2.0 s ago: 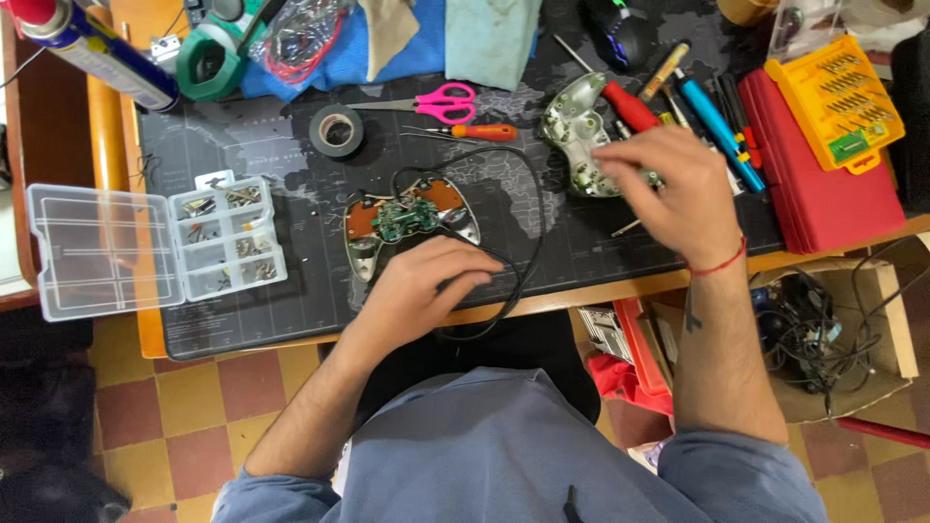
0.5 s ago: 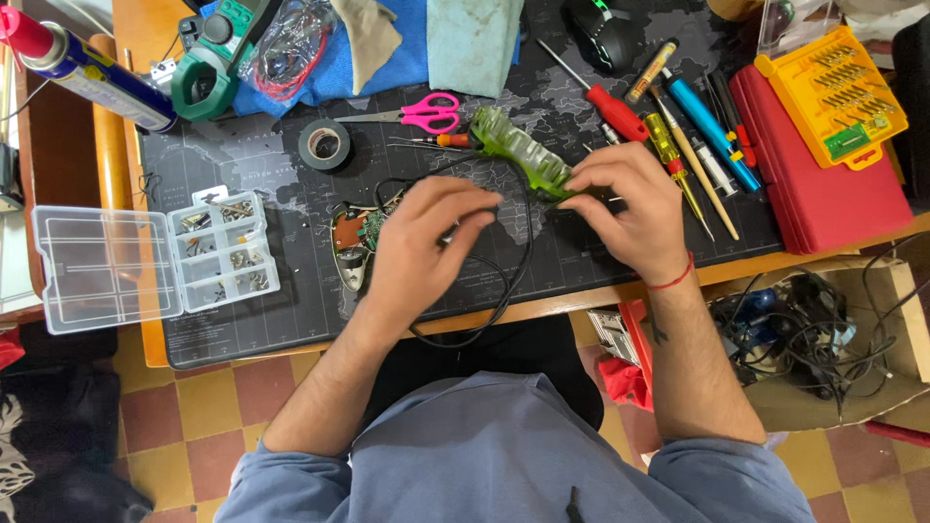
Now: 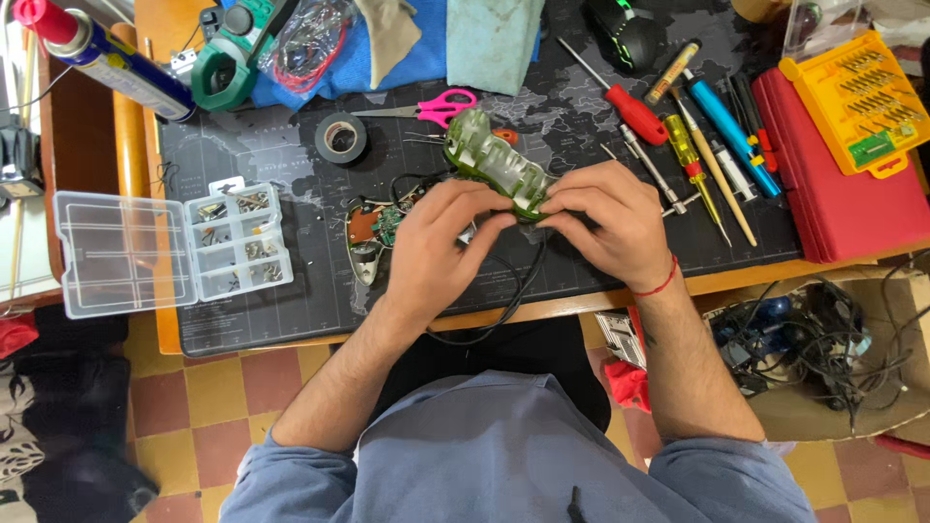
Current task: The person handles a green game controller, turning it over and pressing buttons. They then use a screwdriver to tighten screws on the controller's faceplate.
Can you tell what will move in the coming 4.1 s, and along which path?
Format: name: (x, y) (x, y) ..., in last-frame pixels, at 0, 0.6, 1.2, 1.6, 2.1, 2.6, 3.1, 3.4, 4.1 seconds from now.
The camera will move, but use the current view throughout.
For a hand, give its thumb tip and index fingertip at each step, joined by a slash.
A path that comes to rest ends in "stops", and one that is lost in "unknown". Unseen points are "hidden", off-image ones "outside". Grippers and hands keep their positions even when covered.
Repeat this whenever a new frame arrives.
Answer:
green controller back shell: (498, 164) (417, 210) (397, 234) (398, 240) (396, 233) (396, 235) (395, 243) (393, 234) (390, 228)
left hand: (507, 216)/(509, 202) (354, 214)/(335, 181) (343, 239)/(329, 226) (350, 248)/(333, 239) (344, 231)/(329, 226) (341, 236)/(331, 226) (345, 247)/(332, 237) (341, 236)/(330, 227) (346, 233)/(329, 222)
right hand: (538, 209)/(546, 207) (479, 200)/(485, 182) (444, 202)/(443, 174) (441, 213)/(438, 196) (439, 200)/(440, 187) (436, 201)/(440, 187) (432, 211)/(434, 198) (433, 198)/(437, 186) (430, 197)/(429, 184)

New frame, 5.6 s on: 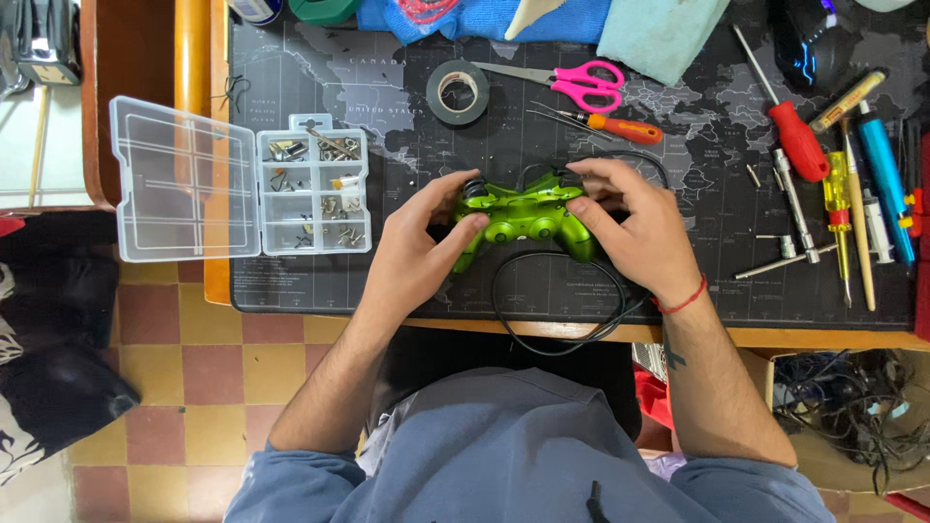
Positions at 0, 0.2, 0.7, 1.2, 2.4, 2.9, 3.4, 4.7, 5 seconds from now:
green controller back shell: (523, 216) (523, 214) (517, 195) (521, 176) (541, 169) (537, 161) (519, 193) (533, 209) (535, 206)
wired controller body with circuit board: (520, 193) (521, 191) (518, 185) (521, 173) (541, 173) (537, 163) (516, 178) (534, 193) (536, 189)
left hand: (481, 217)/(473, 169) (483, 212)/(475, 168) (475, 186)/(466, 156) (477, 211)/(472, 137) (494, 257)/(504, 187) (439, 207)/(477, 168) (479, 194)/(479, 150) (510, 232)/(520, 160) (518, 216)/(518, 173)
right hand: (570, 198)/(572, 163) (572, 194)/(575, 164) (565, 238)/(573, 148) (578, 198)/(575, 139) (613, 148)/(589, 123) (605, 161)/(592, 121) (571, 216)/(555, 152) (550, 218)/(569, 175) (546, 238)/(556, 171)

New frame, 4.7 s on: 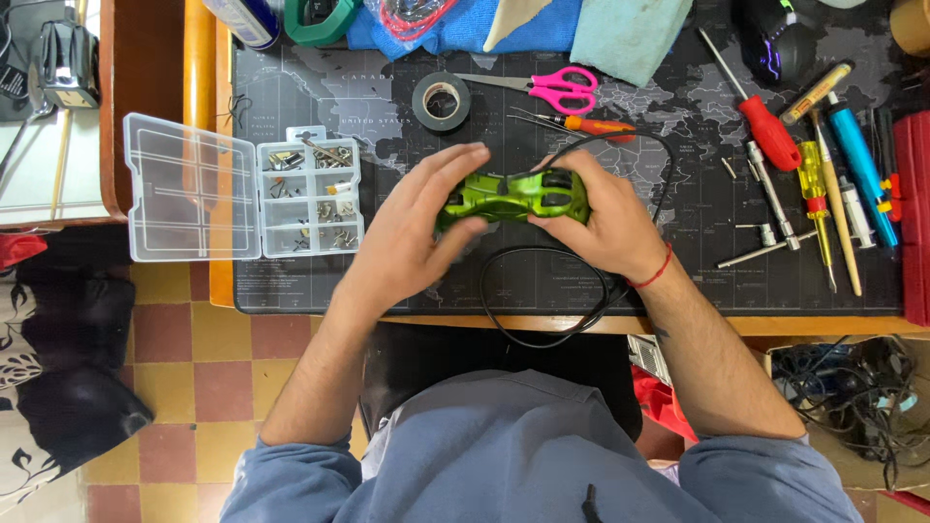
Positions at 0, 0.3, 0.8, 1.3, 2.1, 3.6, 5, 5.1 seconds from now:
green controller back shell: (511, 200) (514, 199) (518, 197) (537, 175) (535, 162) (508, 172) (519, 210) (521, 212)
wired controller body with circuit board: (511, 186) (514, 183) (519, 180) (534, 175) (534, 163) (509, 163) (519, 193) (521, 194)
left hand: (488, 221)/(491, 151) (497, 207)/(494, 166) (490, 192)/(492, 158) (540, 219)/(560, 163) (542, 183)/(542, 138) (498, 193)/(448, 117) (497, 222)/(500, 158) (501, 227)/(505, 161)
right hand: (531, 212)/(547, 171) (528, 230)/(534, 166) (528, 248)/(530, 151) (570, 163)/(533, 148) (591, 172)/(546, 135) (553, 177)/(556, 135) (535, 225)/(552, 171) (533, 230)/(552, 177)

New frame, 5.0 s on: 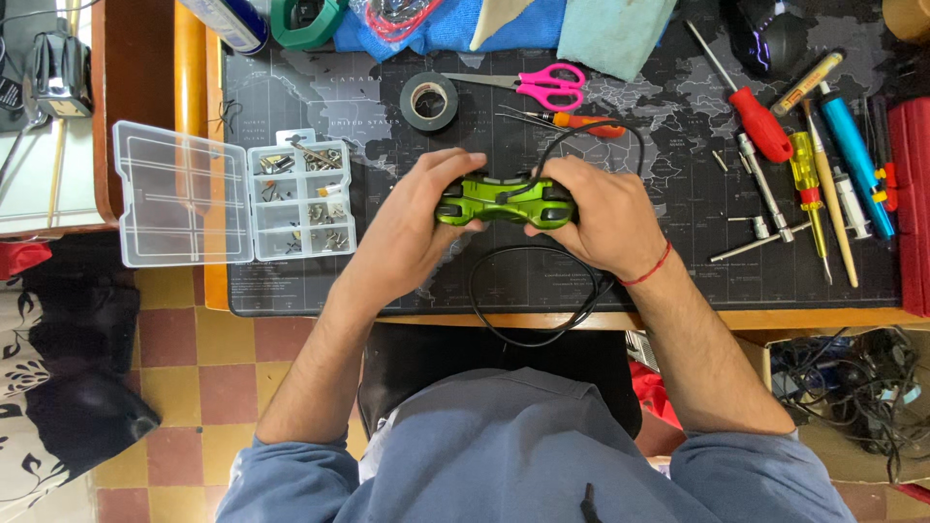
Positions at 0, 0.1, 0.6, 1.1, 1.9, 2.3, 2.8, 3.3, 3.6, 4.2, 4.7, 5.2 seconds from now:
green controller back shell: (504, 208) (507, 210) (503, 215) (520, 218) (523, 221) (519, 223) (521, 219) (519, 216) (520, 214) (498, 203) (501, 212) (506, 207)
wired controller body with circuit board: (504, 190) (507, 192) (503, 198) (523, 202) (523, 202) (521, 206) (518, 201) (517, 199) (517, 197) (498, 185) (501, 193) (506, 188)
left hand: (482, 220)/(483, 156) (487, 225)/(488, 159) (476, 218)/(492, 170) (540, 246)/(533, 186) (529, 212)/(542, 181) (522, 217)/(535, 184) (513, 213)/(530, 182) (507, 204)/(520, 174) (508, 203)/(519, 172) (480, 213)/(471, 159) (478, 212)/(480, 175) (470, 218)/(460, 162)
right hand: (521, 222)/(537, 168) (520, 228)/(538, 174) (522, 231)/(542, 189) (519, 216)/(538, 183) (515, 227)/(534, 192) (520, 234)/(526, 183) (510, 246)/(519, 172) (518, 237)/(523, 167) (515, 238)/(522, 165) (530, 209)/(536, 167) (533, 203)/(526, 177) (534, 198)/(529, 172)

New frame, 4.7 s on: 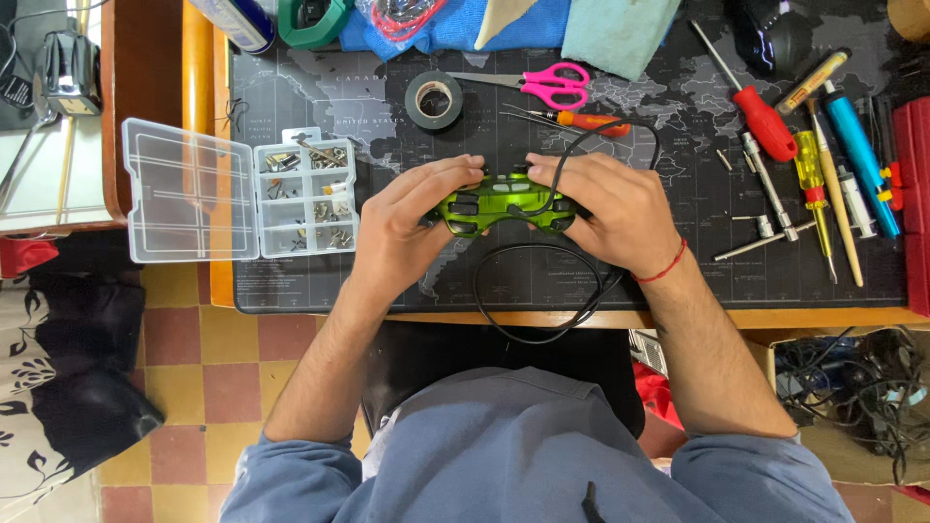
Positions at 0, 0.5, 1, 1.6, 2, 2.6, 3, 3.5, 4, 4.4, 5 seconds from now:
green controller back shell: (504, 209) (509, 204) (512, 199) (519, 187) (522, 192) (529, 208) (527, 209) (518, 212) (520, 213) (521, 215) (520, 206)
wired controller body with circuit board: (504, 190) (509, 186) (512, 181) (517, 170) (516, 173) (502, 171) (497, 162) stops
left hand: (481, 209)/(484, 172) (474, 215)/(464, 159) (456, 205)/(468, 165) (433, 196)/(451, 164) (526, 238)/(537, 183) (516, 214)/(534, 206) (524, 207)/(540, 195) (533, 210)/(533, 191) (532, 213)/(529, 174) (527, 216)/(526, 183) (539, 208)/(521, 179)
right hand: (537, 201)/(530, 174) (537, 195)/(533, 169) (535, 201)/(539, 159) (546, 188)/(567, 138) (532, 192)/(541, 159) (529, 204)/(523, 170) (528, 204)/(527, 165) (517, 214)/(525, 173) (516, 222)/(521, 170) (512, 220)/(518, 171) (523, 209)/(538, 166)

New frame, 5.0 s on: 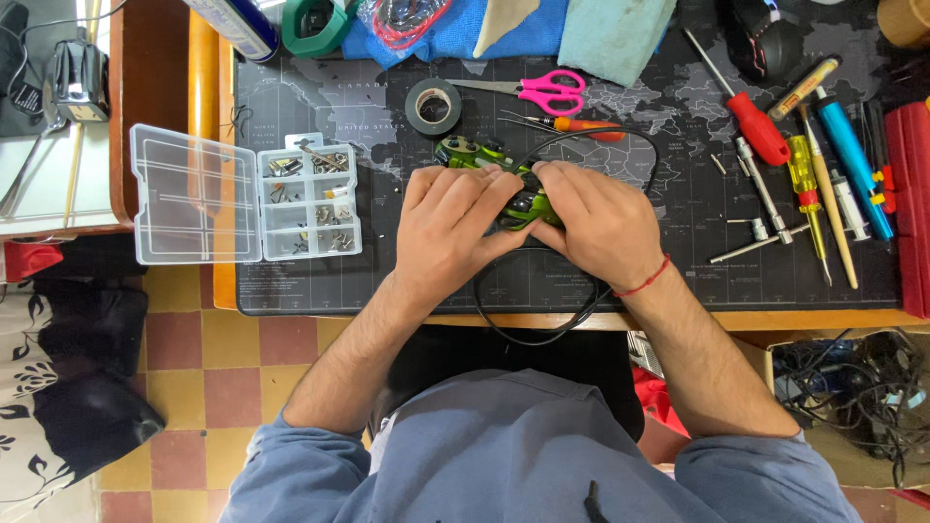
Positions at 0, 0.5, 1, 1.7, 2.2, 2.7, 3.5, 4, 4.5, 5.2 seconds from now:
wired controller body with circuit board: (497, 166) (516, 182) (515, 188) (513, 187) (522, 183) (507, 178) (510, 182) (516, 193) (510, 197) (508, 186)
left hand: (536, 210)/(518, 181) (521, 208)/(513, 165) (520, 217)/(510, 184) (497, 202)/(495, 193) (504, 195)/(506, 187) (497, 203)/(494, 172) (502, 196)/(496, 177) (509, 200)/(516, 178) (483, 203)/(502, 180) (521, 226)/(529, 197)
right hand: (521, 211)/(535, 169) (530, 207)/(538, 169) (536, 209)/(539, 175) (533, 211)/(533, 171) (533, 210)/(539, 171) (512, 211)/(526, 153) (514, 193)/(517, 174) (521, 203)/(527, 173) (513, 226)/(529, 179) (519, 227)/(533, 186)

